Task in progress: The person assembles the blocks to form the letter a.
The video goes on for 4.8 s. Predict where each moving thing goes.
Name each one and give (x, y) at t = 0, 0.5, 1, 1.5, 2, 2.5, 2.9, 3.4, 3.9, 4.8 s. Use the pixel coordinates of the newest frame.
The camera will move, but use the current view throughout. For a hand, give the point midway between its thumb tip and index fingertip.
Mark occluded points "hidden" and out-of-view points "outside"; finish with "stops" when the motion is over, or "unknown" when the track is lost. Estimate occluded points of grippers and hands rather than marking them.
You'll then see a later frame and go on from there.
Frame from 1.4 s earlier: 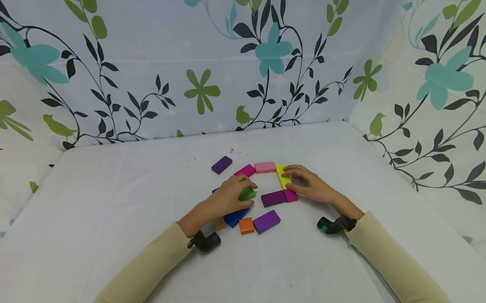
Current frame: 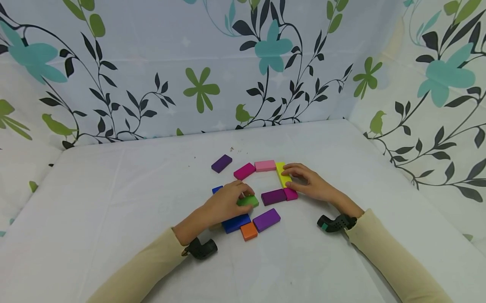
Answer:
left hand: (250, 201) (260, 201) (261, 200) (253, 200) (248, 202) (251, 202) (251, 203) (251, 203) (250, 202) (233, 199)

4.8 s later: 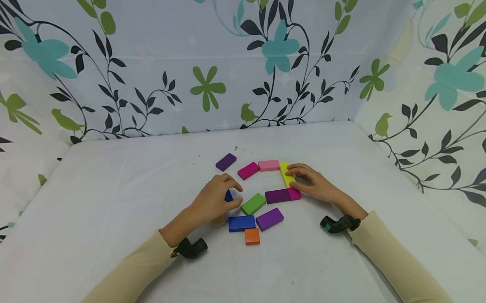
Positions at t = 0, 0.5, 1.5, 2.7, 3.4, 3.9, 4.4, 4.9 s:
blue block: (229, 196) (222, 193) (228, 195) (244, 192) (259, 194) (272, 193) (290, 192) (303, 205)
left hand: (237, 197) (230, 195) (227, 196) (242, 191) (253, 192) (267, 192) (282, 192) (294, 203)

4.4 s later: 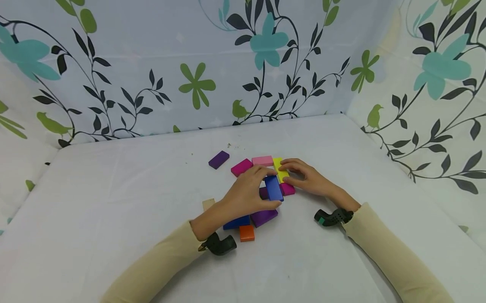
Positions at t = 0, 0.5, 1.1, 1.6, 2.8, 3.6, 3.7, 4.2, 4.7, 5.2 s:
blue block: (274, 189) (286, 201) (291, 215) (289, 216) (297, 210) (300, 204) stops
left hand: (274, 188) (286, 199) (293, 215) (286, 216) (292, 213) (295, 207) (295, 206) (294, 206) (287, 209) (275, 212)

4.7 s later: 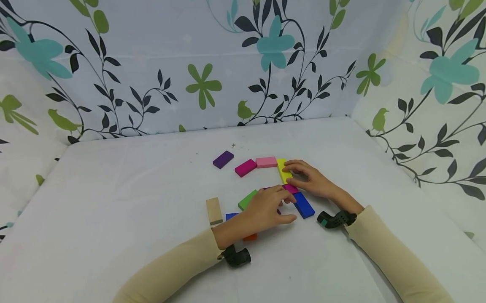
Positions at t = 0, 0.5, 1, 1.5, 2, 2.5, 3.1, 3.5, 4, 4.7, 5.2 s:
bright purple block: (275, 213) (275, 213) (269, 214) (266, 218) (262, 222) (257, 227) (253, 232) (253, 234) (249, 237) (246, 239) (243, 234)
small orange block: (250, 237) (250, 237) (250, 237) (250, 237) (247, 243) (242, 248) (237, 243) (236, 243) (231, 249) (225, 250) (225, 250)
left hand: (291, 210) (279, 212) (270, 215) (266, 219) (262, 224) (258, 229) (254, 234) (251, 235) (248, 238) (244, 240) (241, 235)

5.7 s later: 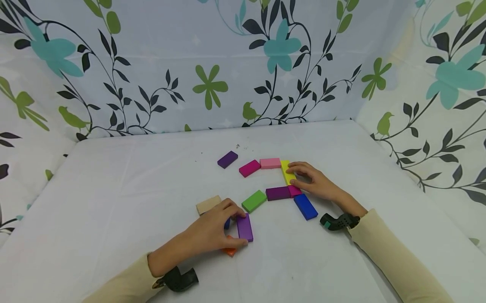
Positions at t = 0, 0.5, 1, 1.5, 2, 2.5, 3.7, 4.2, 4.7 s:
blue block: (227, 224) (227, 224) (227, 224) (227, 224) (227, 224) (217, 222) (218, 220) (222, 218) (227, 222)
left hand: (243, 230) (242, 226) (242, 225) (243, 226) (238, 224) (222, 222) (218, 220) (222, 220) (228, 224)

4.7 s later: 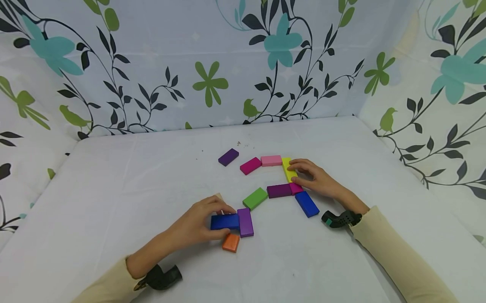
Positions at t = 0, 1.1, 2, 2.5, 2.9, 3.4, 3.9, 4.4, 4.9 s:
blue block: (225, 222) (246, 228) (266, 237) stops
left hand: (229, 223) (250, 230) (270, 238) (272, 242) (265, 240) (264, 238) (264, 238) (250, 228) (240, 225)

